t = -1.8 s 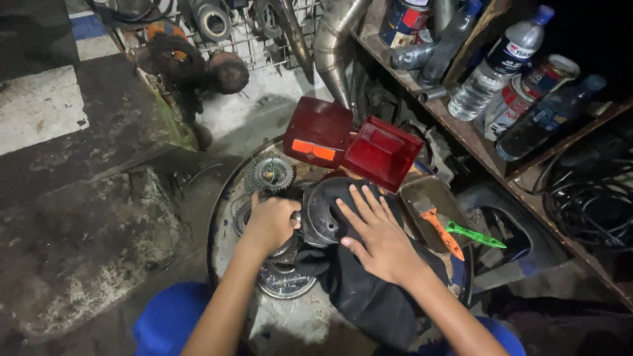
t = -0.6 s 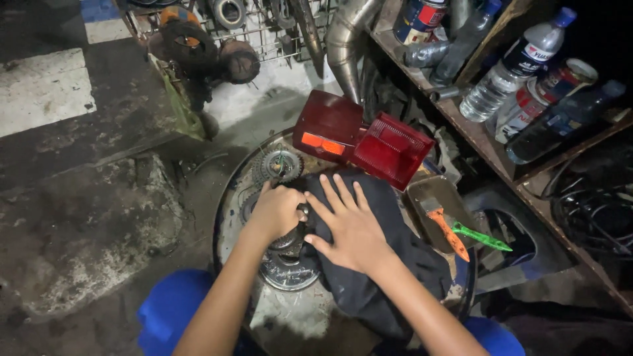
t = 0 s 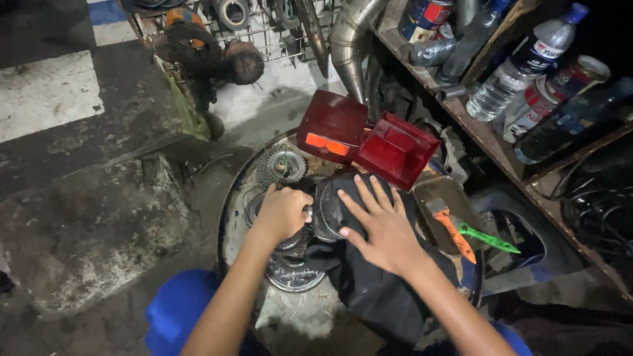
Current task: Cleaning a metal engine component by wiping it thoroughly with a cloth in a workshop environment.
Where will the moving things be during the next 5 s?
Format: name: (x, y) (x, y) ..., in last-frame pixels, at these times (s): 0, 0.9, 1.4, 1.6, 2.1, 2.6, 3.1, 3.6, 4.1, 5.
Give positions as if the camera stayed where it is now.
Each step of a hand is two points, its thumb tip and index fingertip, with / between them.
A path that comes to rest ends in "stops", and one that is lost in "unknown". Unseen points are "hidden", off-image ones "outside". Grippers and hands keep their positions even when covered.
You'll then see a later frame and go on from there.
left hand: (307, 214)/(311, 207) (305, 214)/(311, 206) (304, 216)/(312, 210) (305, 216)/(313, 209) (306, 214)/(310, 208) (306, 216)/(305, 222) (306, 215)/(313, 209) stops
right hand: (342, 232)/(339, 194) (321, 257)/(317, 216) (340, 235)/(337, 196) (336, 226)/(333, 186) (321, 254)/(314, 209) (322, 257)/(321, 211) (335, 215)/(335, 179) (344, 237)/(376, 197) (342, 235)/(374, 194) (313, 245)/(316, 193)

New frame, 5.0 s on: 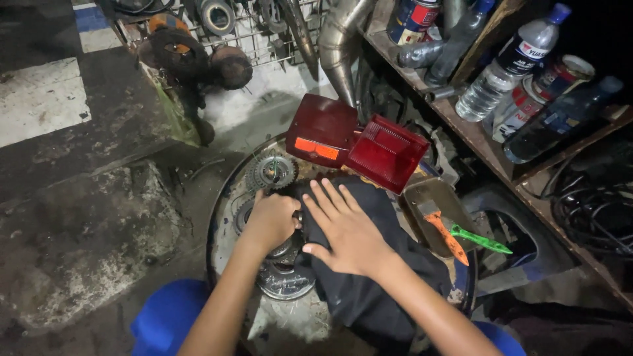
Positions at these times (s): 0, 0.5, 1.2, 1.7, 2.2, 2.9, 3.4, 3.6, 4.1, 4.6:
dark grey cloth: (370, 259) (370, 260) (377, 262) (378, 273) (378, 270) (373, 263) (371, 275) (370, 274) (368, 264) (373, 265)
left hand: (295, 220)/(299, 212) (300, 223)/(293, 224) (296, 218)/(302, 212) (294, 218)/(302, 211) (294, 220)/(301, 212) (295, 220)/(302, 211) (296, 221)/(297, 226) (295, 221)/(291, 229) (296, 222)/(298, 218) (297, 220)/(301, 212)
right hand: (303, 251)/(305, 198) (298, 262)/(308, 206) (323, 206)/(335, 173) (338, 232)/(375, 200) (337, 222)/(370, 190) (311, 244)/(320, 195) (302, 285)/(312, 221) (299, 274)/(310, 219) (305, 227)/(315, 188) (329, 218)/(352, 184)

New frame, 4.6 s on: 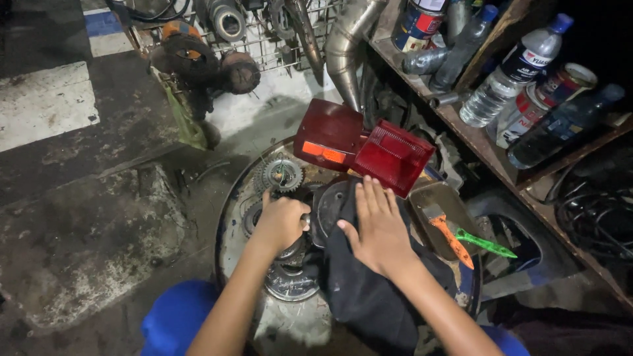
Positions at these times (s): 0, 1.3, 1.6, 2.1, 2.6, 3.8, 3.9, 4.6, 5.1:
right hand: (337, 221)/(359, 187) (329, 201)/(352, 172) (329, 207)/(348, 174) (328, 225)/(346, 187) (323, 207)/(343, 175) (313, 212)/(318, 183) (313, 220)/(317, 189) (310, 214)/(316, 186) (310, 208)/(317, 182)

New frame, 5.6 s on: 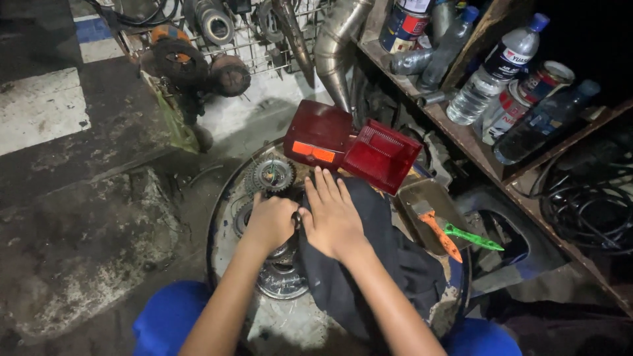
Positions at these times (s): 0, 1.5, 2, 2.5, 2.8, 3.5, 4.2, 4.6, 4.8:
dark grey cloth: (368, 257) (375, 273) (374, 265) (374, 271) (375, 263) stops
left hand: (291, 219)/(297, 211) (293, 221)/(291, 229) (294, 220)/(295, 224) (293, 222)/(288, 228) (296, 223)/(297, 221) (295, 222)/(298, 219) (294, 220)/(300, 214) (294, 220)/(292, 226) (294, 220)/(298, 216)
right hand: (301, 209)/(308, 182) (342, 242)/(366, 204) (343, 218)/(360, 182) (348, 249)/(368, 208) (344, 231)/(365, 194) (348, 251)/(370, 210) (342, 239)/(363, 199) (331, 259)/(360, 210) (335, 248)/(360, 201)

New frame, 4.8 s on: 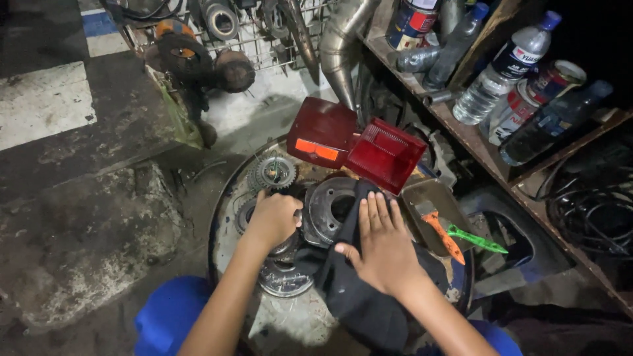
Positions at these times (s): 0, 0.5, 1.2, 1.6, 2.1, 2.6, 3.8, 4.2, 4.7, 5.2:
left hand: (296, 218)/(300, 214) (296, 218)/(291, 225) (297, 219)/(290, 225) (295, 217)/(292, 225) (295, 218)/(300, 211) (296, 219)/(295, 222) (295, 218)/(296, 222) (295, 219)/(297, 221) (296, 218)/(301, 209) (294, 217)/(297, 220)
right hand: (336, 246)/(363, 200) (343, 235)/(370, 194) (343, 248)/(370, 205) (344, 248)/(369, 204) (343, 234)/(370, 197) (345, 240)/(369, 197) (345, 253)/(371, 211) (348, 250)/(371, 208) (347, 252)/(372, 209) (340, 254)/(361, 209)

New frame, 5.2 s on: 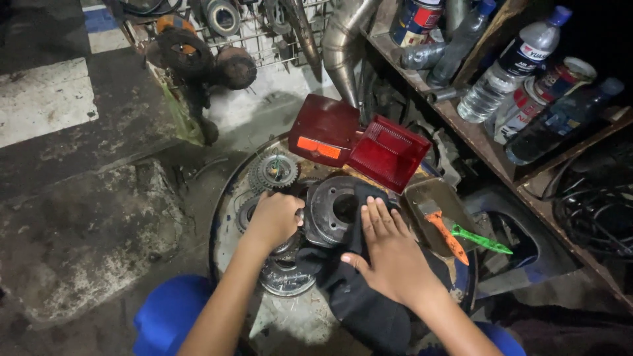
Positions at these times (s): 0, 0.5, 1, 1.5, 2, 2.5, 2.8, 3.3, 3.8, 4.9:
right hand: (342, 255)/(364, 208) (339, 262)/(360, 214) (338, 270)/(351, 221) (333, 281)/(352, 228) (335, 230)/(352, 190) (305, 270)/(316, 216) (312, 280)/(325, 228) (333, 221)/(351, 189) (341, 256)/(380, 219) (327, 286)/(330, 228)

